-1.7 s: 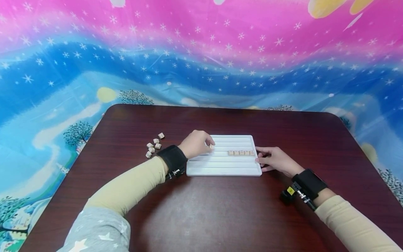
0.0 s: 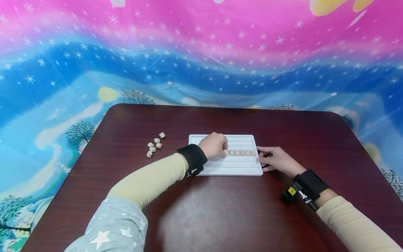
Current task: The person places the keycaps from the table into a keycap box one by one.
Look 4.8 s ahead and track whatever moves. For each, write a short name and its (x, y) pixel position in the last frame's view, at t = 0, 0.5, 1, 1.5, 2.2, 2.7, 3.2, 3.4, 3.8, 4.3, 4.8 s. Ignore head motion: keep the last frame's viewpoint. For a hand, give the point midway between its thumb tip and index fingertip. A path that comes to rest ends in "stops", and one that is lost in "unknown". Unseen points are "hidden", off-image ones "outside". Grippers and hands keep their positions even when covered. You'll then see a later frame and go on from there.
beige keycap: (159, 146) (159, 146) (159, 146) (159, 146) (159, 146) (159, 146) (159, 146) (159, 145) (163, 144) (165, 144) (167, 141)
left hand: (226, 153) (228, 153) (227, 153) (224, 149) (190, 137) (164, 145) (164, 147) (165, 147) (167, 146) (169, 146) (172, 144)

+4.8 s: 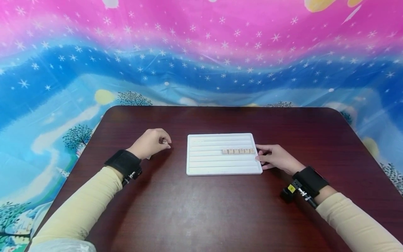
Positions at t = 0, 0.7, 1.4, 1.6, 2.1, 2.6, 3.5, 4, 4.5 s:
beige keycap: (165, 142) (174, 141) (191, 142) (198, 142) (204, 142) (211, 146) (219, 150) stops
left hand: (171, 144) (179, 143) (195, 144) (201, 144) (208, 144) (214, 147) (220, 152) stops

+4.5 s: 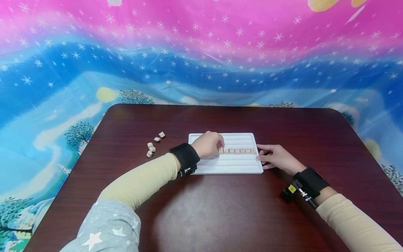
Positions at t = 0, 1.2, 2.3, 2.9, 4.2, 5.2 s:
beige keycap: (149, 154) hidden (149, 153) (150, 149) (173, 140) (197, 144)
left hand: (222, 152) (185, 143) (153, 155) (154, 150) (177, 143) (201, 147)

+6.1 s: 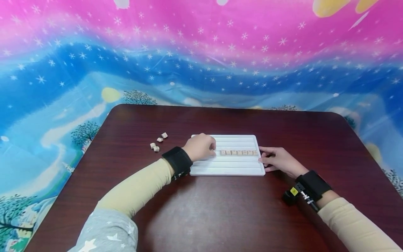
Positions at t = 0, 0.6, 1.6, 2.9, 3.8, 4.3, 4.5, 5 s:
left hand: (216, 153) (215, 154) (220, 153) (219, 153) (205, 143) (176, 142) (164, 143) (161, 148)

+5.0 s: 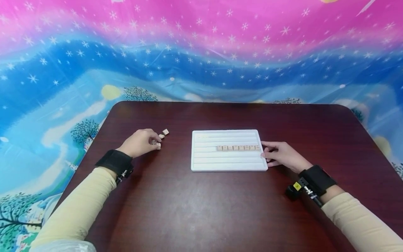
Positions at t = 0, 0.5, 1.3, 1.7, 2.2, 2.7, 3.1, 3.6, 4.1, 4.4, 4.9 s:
beige keycap: (158, 146) (160, 145) (170, 144) (179, 143) (196, 140) (212, 145) (213, 147) stops
left hand: (162, 146) (163, 146) (174, 146) (182, 145) (200, 142) (214, 145) (216, 148) (218, 150) (218, 150) (218, 149) (212, 140)

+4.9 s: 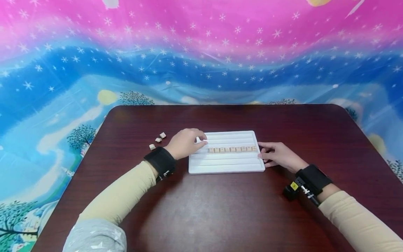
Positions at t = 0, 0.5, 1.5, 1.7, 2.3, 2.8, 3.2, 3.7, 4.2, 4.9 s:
beige keycap: (152, 147) (152, 147) (151, 146) (151, 146) (151, 147) (153, 146) (158, 146) (168, 146) (181, 145) (198, 147)
left hand: (209, 142) (179, 141) (156, 147) (156, 148) (156, 147) (158, 147) (162, 146) (172, 147) (184, 146) (201, 148)

